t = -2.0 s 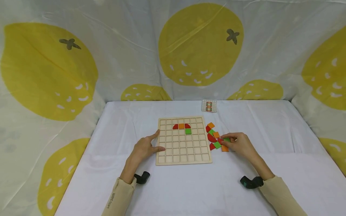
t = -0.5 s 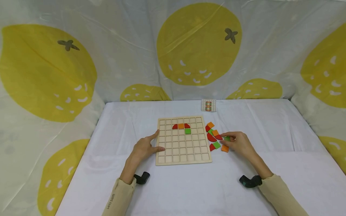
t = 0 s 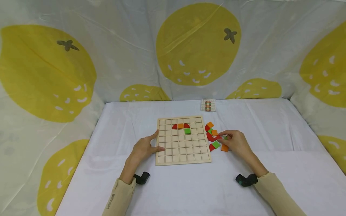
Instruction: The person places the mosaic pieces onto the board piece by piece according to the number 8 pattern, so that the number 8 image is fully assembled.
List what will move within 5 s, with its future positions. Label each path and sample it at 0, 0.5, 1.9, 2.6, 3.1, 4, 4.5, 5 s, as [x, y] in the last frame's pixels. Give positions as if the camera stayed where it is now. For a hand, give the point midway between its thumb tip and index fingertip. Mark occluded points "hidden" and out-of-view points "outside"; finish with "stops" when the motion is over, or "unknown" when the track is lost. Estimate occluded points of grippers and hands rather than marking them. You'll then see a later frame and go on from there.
red quarter-circle tile: [218, 137] [222, 136] [221, 135] [221, 138] [221, 139] [197, 138] [190, 137] [188, 137]
right hand: [214, 139] [215, 138] [218, 136] [217, 140] [217, 141] [193, 139] [185, 138] [183, 137]

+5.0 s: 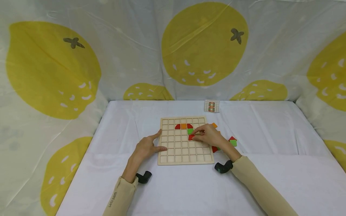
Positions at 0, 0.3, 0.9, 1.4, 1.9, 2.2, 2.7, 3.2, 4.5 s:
orange square tile: [218, 134] [218, 134] [218, 134] [218, 134] [218, 134] [218, 134] [218, 134] [219, 136] [200, 136]
right hand: [186, 138] [186, 137] [187, 137] [206, 136] [216, 137] [215, 135] [214, 135] [215, 138] [196, 137]

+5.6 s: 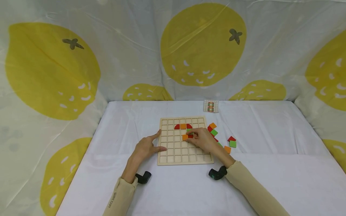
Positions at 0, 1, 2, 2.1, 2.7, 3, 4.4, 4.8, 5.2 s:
right hand: [180, 138] [180, 138] [204, 132] [205, 132] [210, 131] [210, 132] [215, 131] stops

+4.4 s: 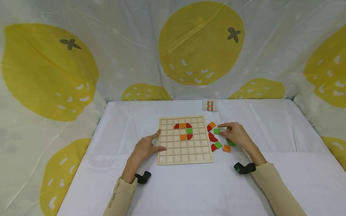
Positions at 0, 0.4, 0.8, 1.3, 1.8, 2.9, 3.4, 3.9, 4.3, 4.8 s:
green square tile: [216, 131] [216, 131] [216, 130] [204, 131] [190, 132] [178, 132] stops
right hand: [214, 131] [213, 133] [213, 131] [200, 132] [185, 134] [173, 132] [173, 132] [173, 131] [184, 130] [202, 129]

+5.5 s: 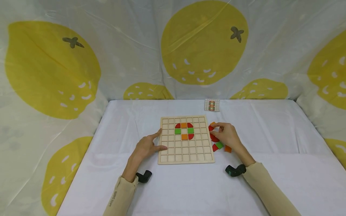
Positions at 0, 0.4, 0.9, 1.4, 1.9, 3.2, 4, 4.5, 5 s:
red quarter-circle tile: [211, 128] [211, 128] [213, 128] [213, 128] [204, 129] [178, 137] stops
right hand: [206, 130] [207, 129] [212, 130] [210, 130] [201, 130] [174, 138] [175, 137] [188, 135] [213, 135]

